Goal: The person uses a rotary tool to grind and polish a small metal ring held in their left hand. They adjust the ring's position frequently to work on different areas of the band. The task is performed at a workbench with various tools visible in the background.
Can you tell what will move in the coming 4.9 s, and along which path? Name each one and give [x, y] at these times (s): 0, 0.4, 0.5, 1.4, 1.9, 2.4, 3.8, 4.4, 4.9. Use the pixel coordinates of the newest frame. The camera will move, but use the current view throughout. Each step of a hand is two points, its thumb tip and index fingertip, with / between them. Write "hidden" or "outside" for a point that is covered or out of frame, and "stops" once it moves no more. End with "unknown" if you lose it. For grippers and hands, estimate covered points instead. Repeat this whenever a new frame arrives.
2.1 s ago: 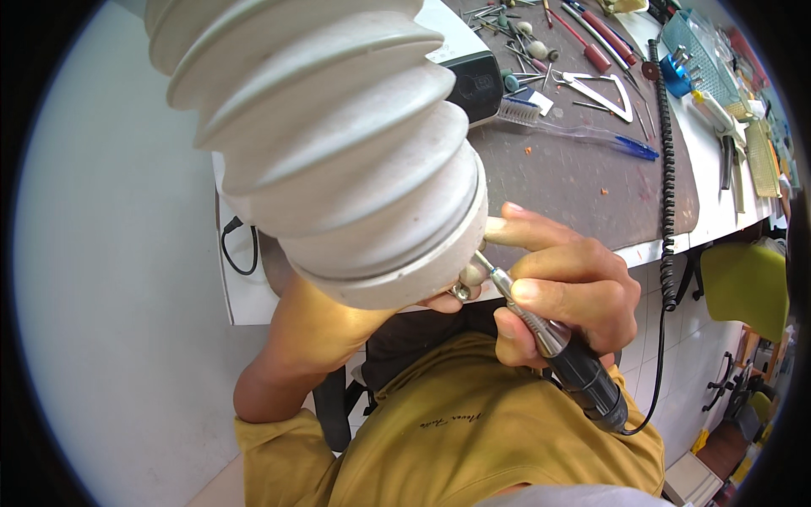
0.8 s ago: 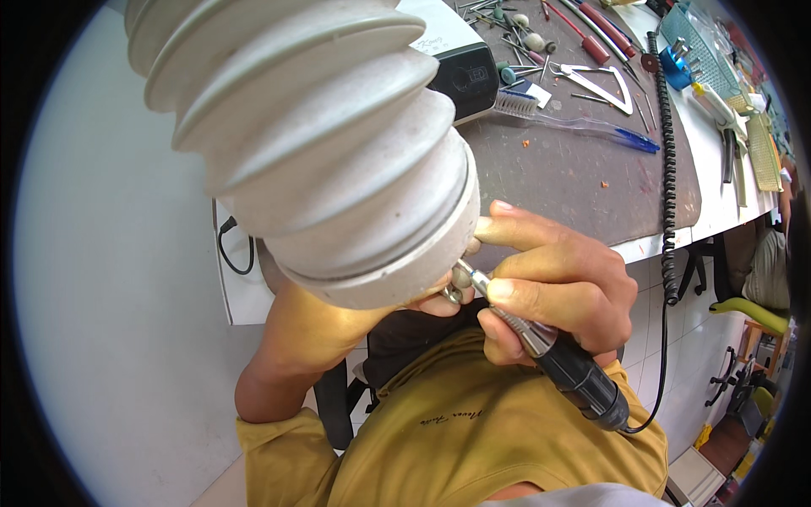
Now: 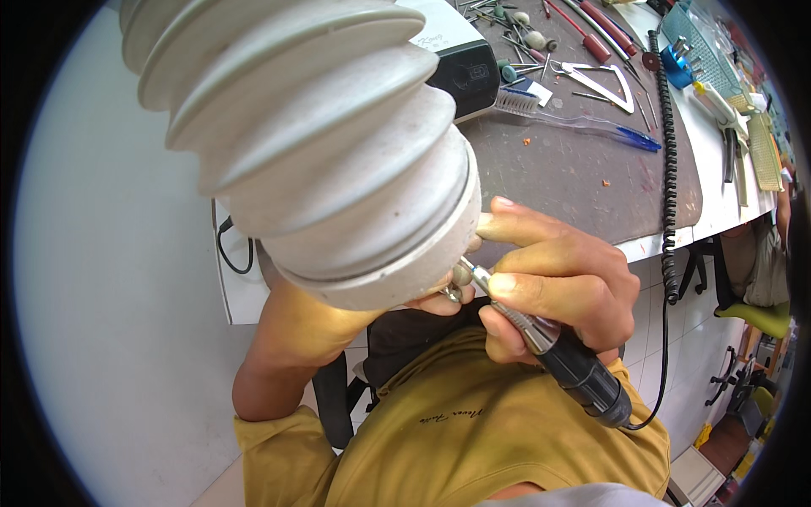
black and silver rotary handpiece: [560, 352] [567, 354] [565, 360] [559, 355] [567, 355] [573, 354] [551, 353] [549, 354] [603, 308]
small curved metal ring piece: [452, 292] [451, 293] [448, 292] [449, 291] [449, 293] [449, 295] [444, 305] [443, 304] [440, 214]
left hand: [434, 261]/[434, 234] [432, 264]/[434, 234] [429, 266]/[434, 238] [429, 259]/[439, 236] [430, 268]/[426, 241] [433, 262]/[433, 235] [428, 256]/[435, 241] [425, 257]/[430, 236] [457, 219]/[445, 188]
right hand: [471, 293]/[497, 277] [475, 296]/[502, 280] [473, 299]/[501, 284] [468, 296]/[496, 282] [473, 298]/[504, 281] [475, 297]/[507, 280] [462, 300]/[482, 281] [467, 294]/[486, 278] [520, 253]/[551, 219]

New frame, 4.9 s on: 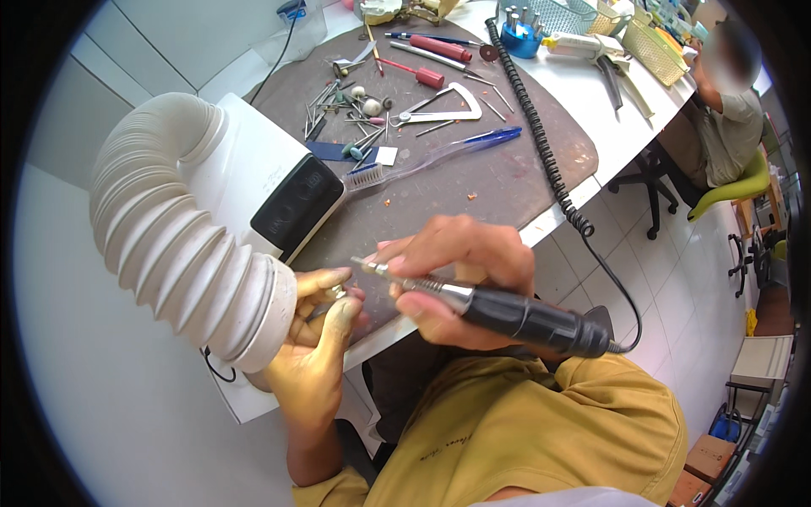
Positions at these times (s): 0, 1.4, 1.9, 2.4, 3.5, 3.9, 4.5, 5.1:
black and silver rotary handpiece: [488, 308] [461, 347] [448, 353] [443, 355] stops
small curved metal ring piece: [337, 293] [367, 265] [351, 274] [350, 282] [352, 283] [349, 285] [346, 287] [341, 291]
left hand: [348, 292]/[335, 272] [324, 297]/[312, 275] [326, 307]/[304, 276] [321, 314]/[297, 283] [314, 310]/[296, 288] [314, 312]/[294, 292] [340, 313]/[318, 281] [342, 311]/[317, 284]
right hand: [398, 298]/[399, 266] [388, 318]/[392, 284] [370, 322]/[382, 299] [368, 323]/[378, 306] [369, 323]/[375, 307] [369, 325]/[375, 312] [369, 326]/[368, 308] [369, 322]/[366, 302]

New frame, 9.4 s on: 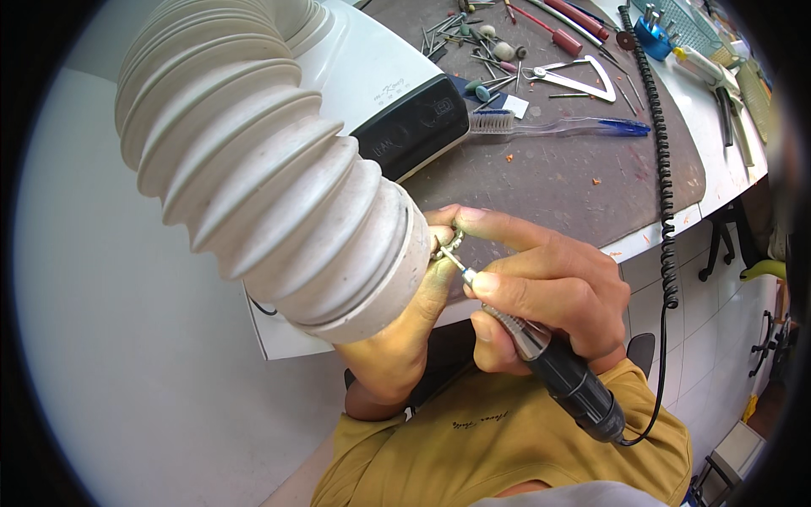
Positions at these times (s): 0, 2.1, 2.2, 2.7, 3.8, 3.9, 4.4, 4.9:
left hand: [438, 262]/[425, 236] [444, 259]/[425, 235] [439, 264]/[419, 239] [444, 260]/[423, 230] [446, 262]/[423, 248] [449, 257]/[425, 245] [445, 257]/[404, 236] [453, 259]/[391, 210]

